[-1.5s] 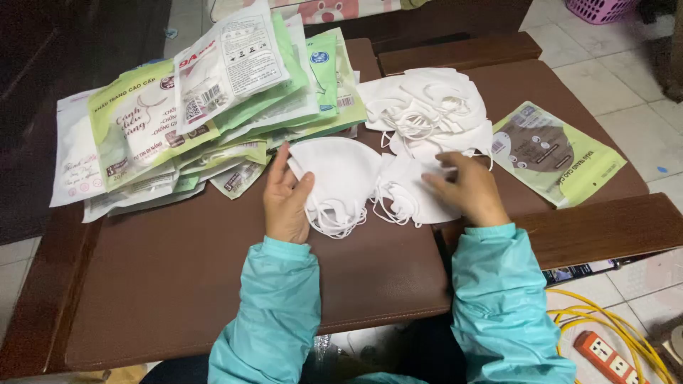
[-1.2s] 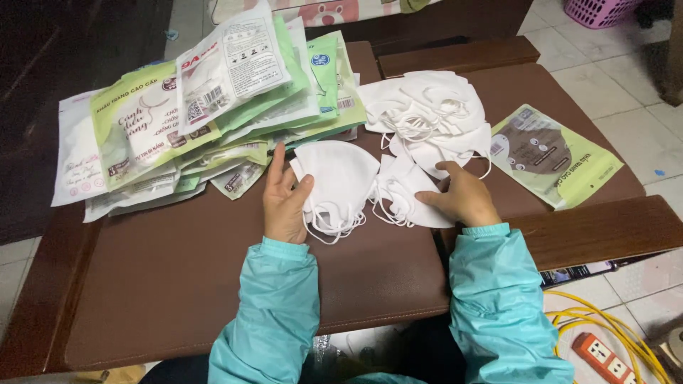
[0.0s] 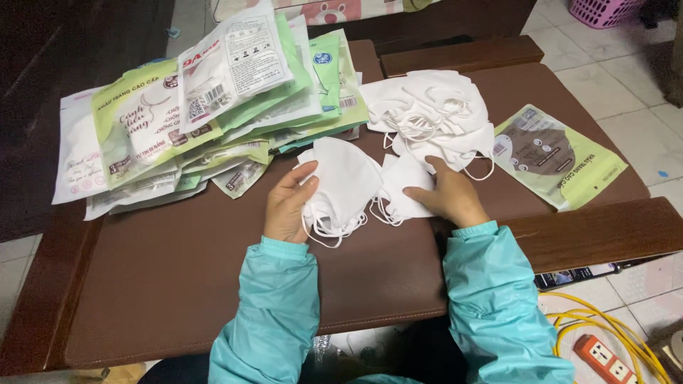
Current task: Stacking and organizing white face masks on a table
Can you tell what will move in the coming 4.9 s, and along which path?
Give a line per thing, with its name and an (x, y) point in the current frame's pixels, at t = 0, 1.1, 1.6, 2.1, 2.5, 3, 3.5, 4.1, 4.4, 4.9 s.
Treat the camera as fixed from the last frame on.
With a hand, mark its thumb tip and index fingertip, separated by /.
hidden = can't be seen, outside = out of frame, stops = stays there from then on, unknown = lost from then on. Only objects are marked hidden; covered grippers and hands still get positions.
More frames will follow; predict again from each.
stack of white face masks: (339, 181) (338, 195) (335, 195) (306, 187) (306, 187) (308, 182) (325, 188) (319, 186) stops
white face mask: (408, 186) (390, 174) (367, 203) hidden hidden hidden hidden hidden hidden hidden
white face mask: hidden hidden hidden (354, 179) (357, 169) (406, 140) hidden hidden hidden hidden
left hand: (319, 182)/(314, 166) (325, 177)/(328, 176) (349, 190)/(345, 185) (281, 171)/(252, 142) (279, 175)/(278, 164) (289, 169)/(286, 159) (309, 180)/(281, 149) (316, 191)/(302, 164) (316, 191)/(301, 164) (319, 194)/(296, 168)
right hand: (408, 190)/(429, 159) (425, 161)/(428, 152) (383, 177)/(385, 166) (357, 180)/(371, 156) (362, 162)/(373, 146) (414, 129)/(412, 133) (407, 143)/(406, 133) (418, 142)/(425, 138) (418, 144)/(424, 143) (441, 155)/(446, 151)

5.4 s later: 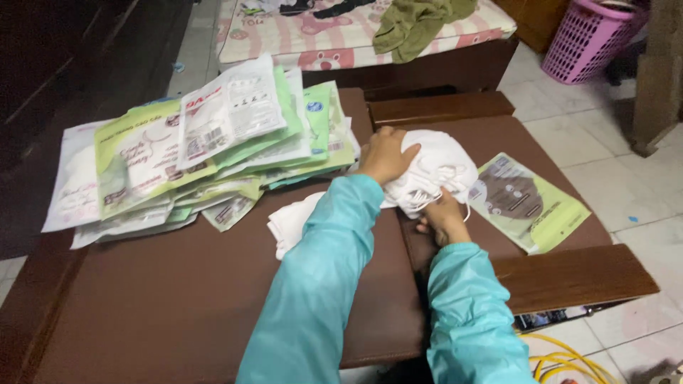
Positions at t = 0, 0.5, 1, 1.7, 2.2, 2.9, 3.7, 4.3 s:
loose pile of white face masks: (431, 169) (431, 166) (429, 171) (414, 176) stops
bunch of white face masks: hidden hidden hidden (474, 202) (314, 206) (328, 212) (326, 211) (301, 197)
left hand: (417, 148)/(404, 134) (420, 135)/(408, 146) (411, 147)/(405, 156) (416, 134)/(417, 134) (292, 192)/(268, 159) (307, 212)/(303, 186) (295, 200)/(291, 197) (267, 195)/(260, 190)
right hand: (415, 203)/(421, 191) (420, 181)/(422, 187) (424, 192)/(421, 208) (504, 224)/(500, 198) (325, 187)/(335, 169) (347, 199)/(356, 177) (340, 193)/(347, 188) (387, 197)/(405, 181)

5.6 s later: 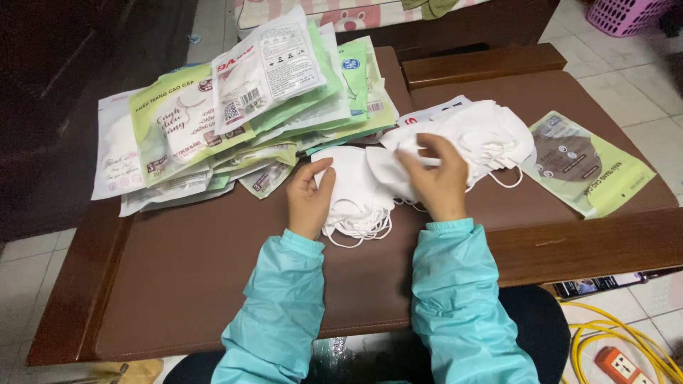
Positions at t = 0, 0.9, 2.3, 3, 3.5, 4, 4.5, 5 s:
bunch of white face masks: (344, 181) (341, 192) (319, 166) (325, 170) (324, 172) (319, 167) (336, 176) (310, 161)
white face mask: (395, 171) (358, 199) hidden hidden hidden hidden hidden hidden
white face mask: hidden hidden hidden (370, 187) (386, 165) (412, 139) (346, 173) hidden
left hand: (330, 171)/(327, 159) (345, 182)/(343, 167) (303, 162)/(275, 139) (304, 166)/(299, 154) (305, 166)/(300, 155) (302, 163)/(298, 154) (321, 168)/(316, 158) (286, 163)/(260, 139)
right hand: (396, 153)/(417, 135) (363, 203)/(364, 158) (370, 169)/(381, 156) (370, 185)/(380, 164) (420, 146)/(425, 140) (448, 134)/(450, 135) (381, 151)/(387, 149) (364, 190)/(377, 165)

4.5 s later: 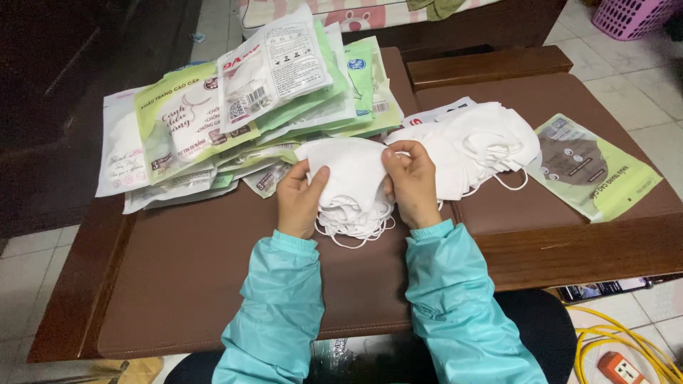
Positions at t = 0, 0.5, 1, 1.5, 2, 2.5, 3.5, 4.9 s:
bunch of white face masks: (339, 176) (314, 161) (319, 164) (320, 162) (336, 173) (322, 165) (328, 170) (315, 166)
white face mask: hidden (364, 191) (372, 182) (396, 138) (341, 173) hidden hidden hidden
white face mask: hidden hidden hidden hidden hidden (367, 192) (421, 147) hidden
left hand: (325, 168)/(320, 158) (290, 163)/(264, 138) (297, 165)/(293, 153) (293, 160)/(292, 150) (321, 165)/(317, 159) (299, 159)/(294, 152) (301, 164)/(267, 136) (283, 156)/(288, 157)
right hand: (386, 151)/(391, 150) (367, 191)/(381, 166) (379, 176)/(389, 164) (423, 139)/(428, 138) (371, 162)/(375, 161) (366, 190)/(379, 170) (461, 139)/(467, 136) (371, 193)/(379, 174)

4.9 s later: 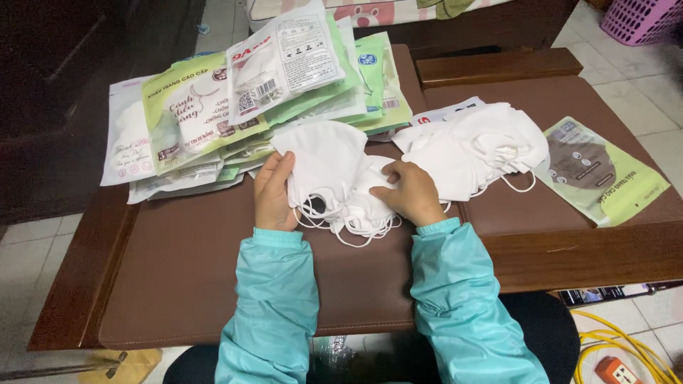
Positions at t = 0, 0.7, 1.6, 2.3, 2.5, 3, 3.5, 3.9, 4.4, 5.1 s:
bunch of white face masks: (322, 162) (332, 166) (351, 190) (322, 166) (323, 166) (331, 168) (346, 179) (317, 160) (319, 163) (330, 172)
white face mask: (371, 187) (434, 130) (361, 187) hidden hidden hidden hidden hidden hidden hidden
white face mask: hidden hidden hidden (369, 189) (371, 187) (422, 140) (350, 177) hidden hidden hidden
white face mask: hidden hidden hidden hidden hidden hidden hidden (366, 190) (371, 189) (415, 147)
left hand: (291, 151)/(295, 152) (304, 158)/(277, 129) (334, 166)/(331, 158) (292, 153)/(293, 149) (295, 154)/(294, 147) (306, 158)/(304, 147) (323, 161)/(320, 155) (291, 153)/(272, 133) (293, 158)/(289, 148) (311, 163)/(309, 151)
right hand: (377, 192)/(385, 173) (446, 136)/(460, 131) (372, 182)/(379, 171) (373, 194)/(384, 169) (382, 181)/(388, 173) (463, 140)/(467, 136) (383, 156)/(384, 153) (373, 191)/(381, 171) (385, 177)/(385, 170) (451, 139)/(452, 137)

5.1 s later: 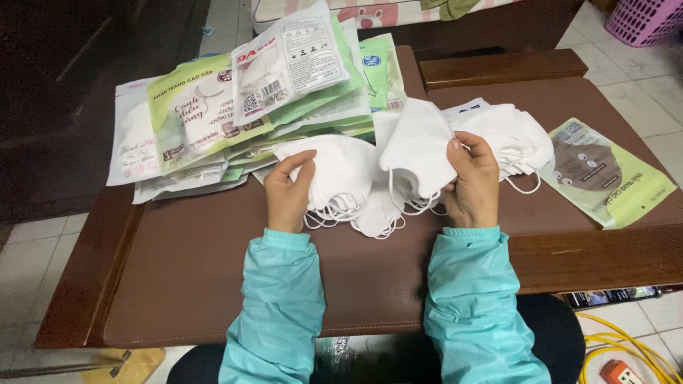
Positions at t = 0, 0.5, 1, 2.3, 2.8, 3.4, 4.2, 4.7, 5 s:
stack of white face masks: (379, 211) (379, 211) hidden (374, 196) (370, 205) (452, 152) (541, 130) (525, 135) (543, 117)
bunch of white face masks: (333, 173) (339, 180) (349, 186) (306, 172) (305, 171) (321, 175) (347, 194) (371, 189) (365, 159)
white face mask: (418, 147) (423, 152) (364, 175) hidden hidden hidden hidden hidden hidden
left hand: (314, 163)/(312, 152) (316, 154)/(323, 155) (324, 159)/(336, 167) (278, 151)/(288, 149) (269, 156)/(278, 149) (293, 155)/(301, 150) (337, 179)/(331, 178) (350, 168)/(348, 168) (340, 143)/(340, 137)
right hand: (454, 139)/(455, 138) (454, 142)/(455, 136) (396, 156)/(397, 151) (382, 179)/(386, 161) (369, 204)/(388, 170) (446, 162)/(466, 149) (463, 148)/(499, 126) (450, 140)/(470, 134) (461, 125)/(486, 122)

